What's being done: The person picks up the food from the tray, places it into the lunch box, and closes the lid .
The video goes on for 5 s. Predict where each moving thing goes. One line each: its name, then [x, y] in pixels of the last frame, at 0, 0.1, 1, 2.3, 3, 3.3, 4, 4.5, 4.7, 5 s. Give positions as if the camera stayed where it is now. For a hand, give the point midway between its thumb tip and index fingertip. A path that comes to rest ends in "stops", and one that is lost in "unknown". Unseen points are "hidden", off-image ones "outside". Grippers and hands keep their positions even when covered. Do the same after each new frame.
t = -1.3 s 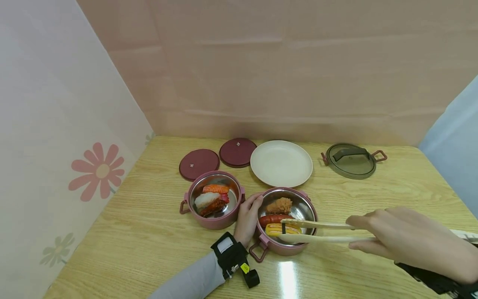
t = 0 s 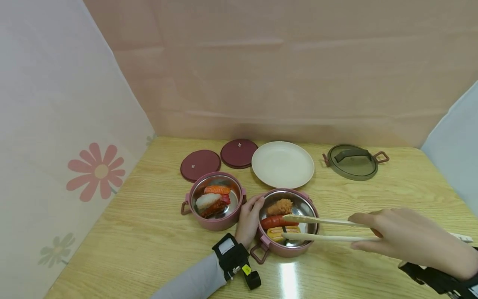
cream serving tongs: [362, 231] [366, 234] [353, 213] [338, 192] [335, 192] [335, 193] [334, 193] [333, 193] [336, 197] [336, 197]
left hand: [269, 196] [269, 196] [269, 196] [269, 196] [268, 196] [269, 196] [269, 196] [268, 193] [268, 188] [267, 178]
right hand: [357, 240] [361, 240] [360, 222] [341, 198] [339, 202] [339, 202] [336, 201] [336, 199] [335, 186] [328, 165]

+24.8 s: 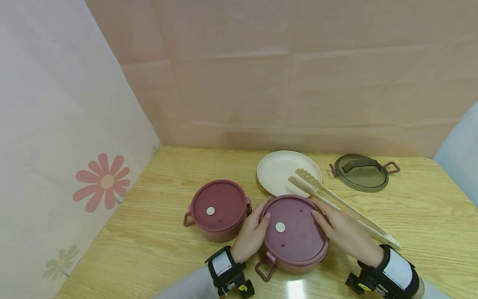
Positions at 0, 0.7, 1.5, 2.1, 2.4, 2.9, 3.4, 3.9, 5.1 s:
maroon round lid: [295, 230] [296, 232] [294, 233] [291, 239] stops
left hand: [274, 205] [277, 209] [277, 209] [279, 211] [274, 216] [269, 231] [270, 227] stops
right hand: [314, 207] [317, 212] [318, 212] [319, 227] [318, 224] [318, 222] [320, 226] [327, 226] [324, 218]

